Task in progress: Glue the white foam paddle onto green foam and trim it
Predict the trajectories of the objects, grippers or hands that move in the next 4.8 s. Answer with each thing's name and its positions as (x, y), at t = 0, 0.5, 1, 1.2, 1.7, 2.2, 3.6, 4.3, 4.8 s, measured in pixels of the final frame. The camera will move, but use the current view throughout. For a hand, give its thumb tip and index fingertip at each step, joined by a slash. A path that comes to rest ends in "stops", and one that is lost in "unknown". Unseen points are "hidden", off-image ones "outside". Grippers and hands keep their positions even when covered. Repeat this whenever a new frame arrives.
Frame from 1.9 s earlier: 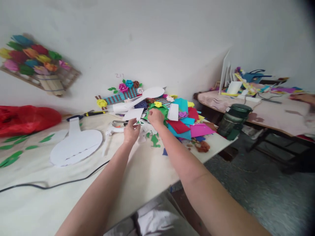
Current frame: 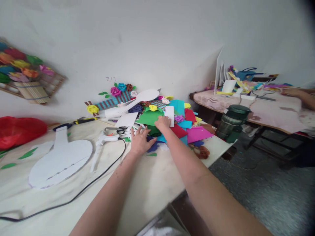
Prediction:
white rectangular foam strip: (169, 115) (168, 116) (167, 117) (167, 116) (150, 116) hidden (104, 123) stops
left hand: (154, 139)/(152, 132) (149, 135)/(145, 127) (145, 134)/(142, 128) (144, 135)/(142, 128) (142, 135)/(140, 128) (141, 134)/(139, 128) (128, 123)/(126, 122) (140, 124)/(138, 121) (159, 133)/(160, 126)
right hand: (157, 122)/(158, 121) (171, 115)/(172, 113) (168, 120)/(173, 117) (164, 121)/(171, 117) (157, 115)/(156, 114) unknown

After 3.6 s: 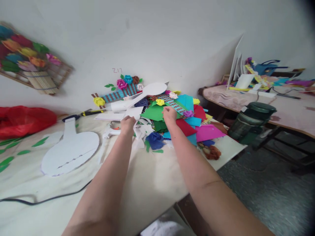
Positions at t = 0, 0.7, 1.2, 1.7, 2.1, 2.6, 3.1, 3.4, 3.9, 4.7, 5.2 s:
striped lattice craft with yellow, white and purple flowers: (173, 105) (173, 105) (176, 102) (175, 100) (174, 102) (171, 103) (172, 102) (170, 99) (168, 97) (167, 97) (170, 101)
bright green sheet: (154, 113) (154, 113) (154, 113) (154, 113) (154, 113) (155, 110) (153, 107) (151, 106) (150, 109) (151, 114) (151, 113)
left hand: (134, 117)/(132, 116) (147, 118)/(145, 115) (166, 128)/(167, 122) (168, 126)/(165, 121) (167, 125)/(166, 121) (163, 122)/(161, 117) (160, 121)/(158, 117) (155, 117)/(153, 113) (151, 118)/(152, 116) (158, 122)/(160, 122) (166, 129)/(162, 120)
right hand: (165, 110)/(163, 108) (180, 109)/(190, 105) (184, 113)/(190, 110) (181, 110)/(186, 105) (178, 113)/(180, 106) (168, 114)/(165, 116) (172, 111)/(171, 113) (175, 110)/(173, 114) (177, 110)/(175, 112) (175, 110)/(173, 113) (171, 109)/(172, 111)

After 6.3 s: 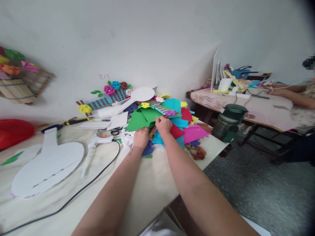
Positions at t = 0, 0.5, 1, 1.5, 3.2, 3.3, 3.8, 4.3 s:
left hand: (148, 130)/(149, 131) (153, 130)/(149, 128) (152, 130)/(151, 128) (153, 130)/(151, 132) (152, 117)/(150, 115) (161, 120)/(159, 116) (164, 124)/(165, 120) (163, 125)/(165, 121)

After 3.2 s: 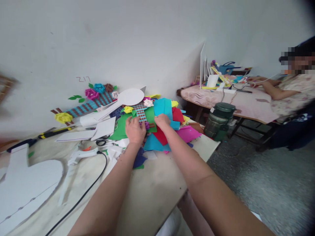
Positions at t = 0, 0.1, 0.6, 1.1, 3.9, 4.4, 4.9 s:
bunch of red, yellow and blue crepe paper: (172, 113) (172, 113) (172, 113) (173, 112) (153, 94) (143, 94) (138, 94)
left hand: (142, 122)/(139, 119) (151, 124)/(149, 120) (155, 128)/(156, 123) (154, 129)/(156, 124) (151, 116)/(145, 101) (146, 109)/(143, 104) (141, 113)/(141, 109)

